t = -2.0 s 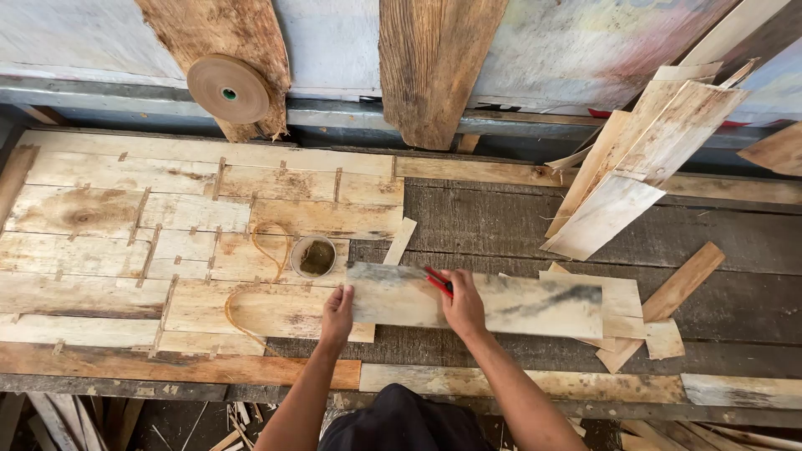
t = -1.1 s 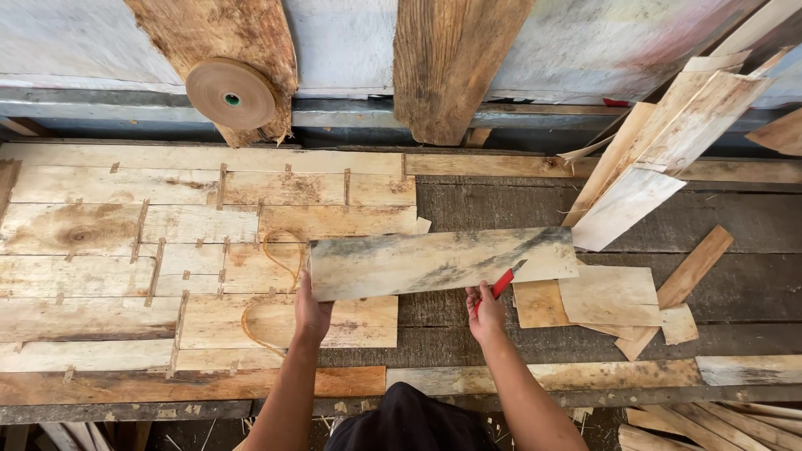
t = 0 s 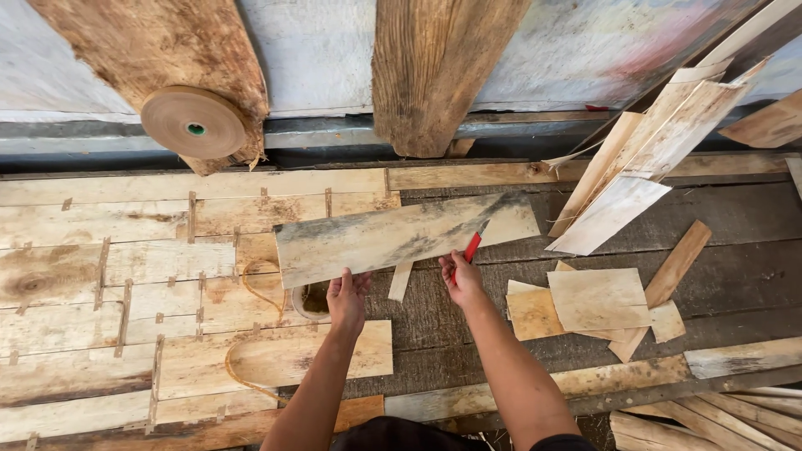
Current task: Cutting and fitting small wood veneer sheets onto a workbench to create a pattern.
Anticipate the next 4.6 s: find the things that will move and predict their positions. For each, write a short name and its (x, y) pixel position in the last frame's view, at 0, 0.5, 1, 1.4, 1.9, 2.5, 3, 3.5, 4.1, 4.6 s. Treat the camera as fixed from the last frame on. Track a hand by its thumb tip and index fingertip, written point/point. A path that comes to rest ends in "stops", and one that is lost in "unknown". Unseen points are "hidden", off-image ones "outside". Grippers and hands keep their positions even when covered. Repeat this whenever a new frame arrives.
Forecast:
wide gray-streaked veneer sheet: (407, 237) (427, 216) (448, 212) (470, 208) (487, 206) (494, 201) stops
red utility knife: (474, 246) (488, 229) (503, 228) (506, 228) (512, 224) (515, 218) (514, 217) (482, 207) (402, 194) (398, 196)
left hand: (345, 269)/(353, 268) (366, 245)/(372, 247) (389, 236)/(394, 237) (414, 233)/(421, 236) (440, 235)/(444, 240) (409, 242)/(401, 223) (407, 243)/(402, 225) (406, 238)/(398, 226) (397, 236)/(395, 211) (396, 235)/(393, 211)
right hand: (454, 251)/(452, 254) (471, 234)/(465, 236) (488, 233)/(485, 234) (491, 232)/(488, 233) (494, 229)/(490, 230) (498, 225)/(495, 228) (496, 223)/(495, 229) (480, 218)/(474, 226) (403, 210)/(411, 185) (397, 212)/(407, 186)

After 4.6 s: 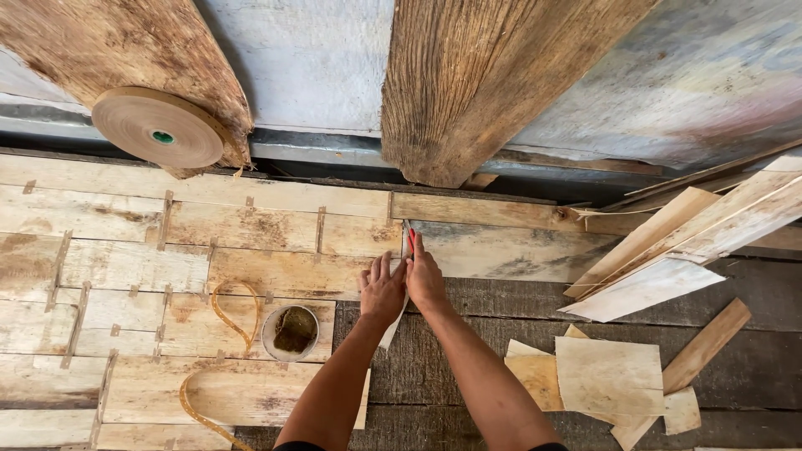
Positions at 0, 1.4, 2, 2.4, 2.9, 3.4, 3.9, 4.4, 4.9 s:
red utility knife: (411, 242) (455, 264) (456, 266) (455, 268) (452, 271) (451, 275) (455, 305) (480, 349) (514, 360)
small narrow pale veneer offcut: (392, 326) (392, 326) (392, 326) (401, 318) (402, 310) (410, 328) (429, 354) (437, 370) (446, 384)
left hand: (404, 283)/(404, 256) (404, 287)/(405, 259) (405, 290)/(403, 262) (404, 303)/(398, 280) (410, 322)/(397, 290) (417, 346)/(412, 316) (431, 373)/(433, 344) (436, 393)/(441, 362) (454, 426)/(451, 386)
right hand: (408, 259)/(423, 231) (449, 281)/(470, 257) (452, 285)/(471, 260) (453, 288)/(469, 264) (450, 291)/(467, 266) (451, 296)/(465, 271) (464, 330)/(474, 316) (498, 379)/(507, 365) (528, 392)/(537, 378)

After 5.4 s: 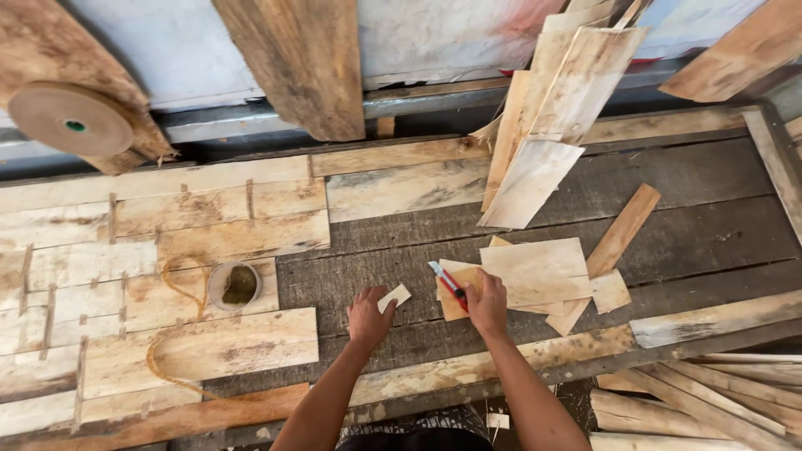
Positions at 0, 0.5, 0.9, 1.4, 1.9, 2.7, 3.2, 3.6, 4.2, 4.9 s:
red utility knife: (449, 283) (466, 288) stops
bundle of veneer sheets: (551, 125) (551, 125) (560, 112) (557, 111) (512, 154) (469, 278) (465, 280) (456, 272) stops
long pale veneer sheet with brown end: outside outside outside outside (467, 7) (343, 175) (343, 175) (343, 175) (327, 180) (378, 230)
left hand: (394, 303)/(384, 288) (502, 207)/(467, 177) (544, 159)/(500, 130) (539, 160)/(535, 152) (519, 198)/(511, 186) (489, 310)/(486, 333) (432, 236)/(429, 247) (423, 223)/(422, 229) (420, 236)/(415, 231) (408, 294)/(404, 300)
right hand: (468, 284)/(479, 268) (548, 189)/(583, 171) (562, 153)/(588, 126) (563, 152)/(575, 130) (554, 180)/(565, 140) (485, 276)/(488, 240) (471, 232)/(476, 219) (440, 173)/(452, 164) (427, 192)/(429, 188) (490, 239)/(492, 232)

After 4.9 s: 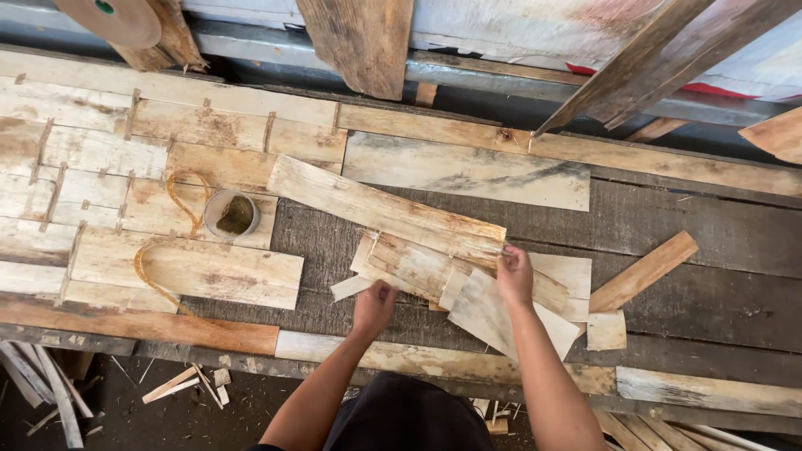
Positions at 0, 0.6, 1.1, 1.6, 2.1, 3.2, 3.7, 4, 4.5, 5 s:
red utility knife: (458, 298) (458, 298) (458, 298) (457, 314) (455, 330) (528, 284) (626, 266) (694, 236) (717, 201) (713, 190)
bundle of veneer sheets: (454, 286) (461, 287) (477, 276) (475, 273) (471, 281) (461, 271) stops
left hand: (394, 287)/(390, 290) (393, 278)/(401, 277) (404, 282)/(404, 277) (446, 311)/(455, 295) (435, 328)/(452, 314) (533, 301)/(556, 278) (631, 281)/(643, 260) (646, 243)/(643, 225) (620, 182)/(612, 182) (603, 167)/(603, 171)
right hand: (498, 255)/(503, 248) (431, 319)/(451, 278) (463, 287)/(467, 258) (461, 293)/(467, 263) (455, 309)/(468, 277) (543, 294)/(535, 288) (632, 275)/(627, 269) (681, 249)/(682, 249) (704, 203)/(701, 199) (701, 184)/(698, 185)

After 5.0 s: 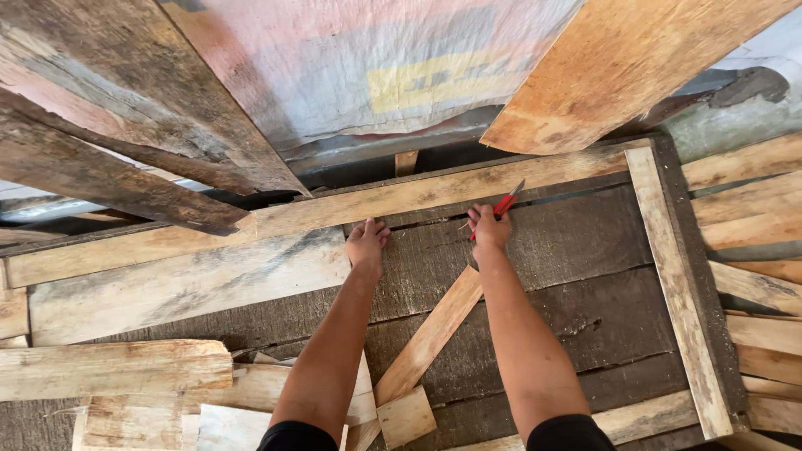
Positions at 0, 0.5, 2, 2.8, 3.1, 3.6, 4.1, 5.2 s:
red utility knife: (504, 205) (506, 202) (510, 206) (510, 205) (511, 205) (516, 219) (511, 217) (424, 216)
long narrow tan veneer strip: (445, 189) (444, 191) (446, 200) (446, 199) (447, 199) (451, 218) (448, 233) (441, 235)
left hand: (369, 219)/(376, 221) (373, 216)/(377, 220) (375, 224)/(381, 230) (377, 223)/(384, 228) (377, 222)/(385, 227) (386, 246)/(393, 251) (381, 260)/(390, 269) (409, 248)/(396, 219)
right hand: (486, 204)/(488, 203) (489, 200)/(491, 200) (492, 203)/(492, 207) (491, 202)/(492, 206) (492, 203)/(495, 207) (497, 218)/(498, 224) (496, 226)/(495, 230) (423, 230)/(432, 203)

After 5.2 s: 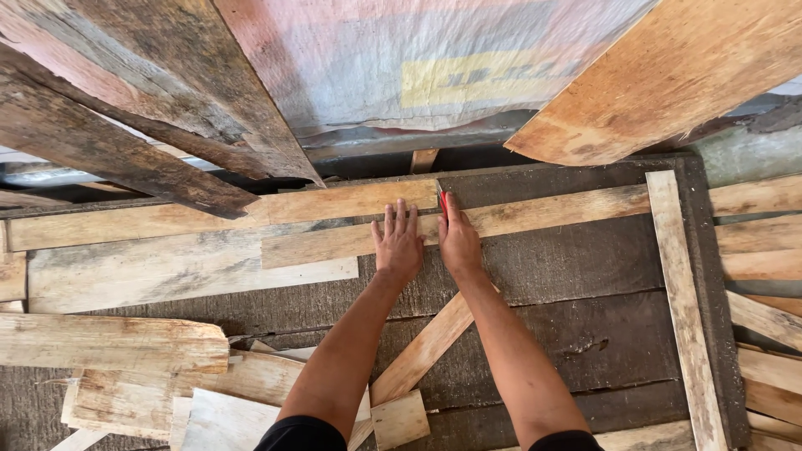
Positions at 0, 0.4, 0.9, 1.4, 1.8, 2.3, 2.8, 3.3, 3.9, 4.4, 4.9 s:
red utility knife: (444, 203) (441, 200) (437, 201) (438, 201) (438, 205) (441, 216) (443, 228) (443, 202) (440, 200) (439, 200) (442, 218)
right hand: (440, 217)/(452, 191) (435, 219)/(449, 190) (434, 218)/(446, 189) (433, 222)/(445, 193) (435, 225)/(445, 196) (435, 235)/(446, 206) (439, 248)/(450, 219) (439, 219)/(449, 191) (436, 219)/(445, 188) (435, 225)/(447, 192) (437, 239)/(448, 209)

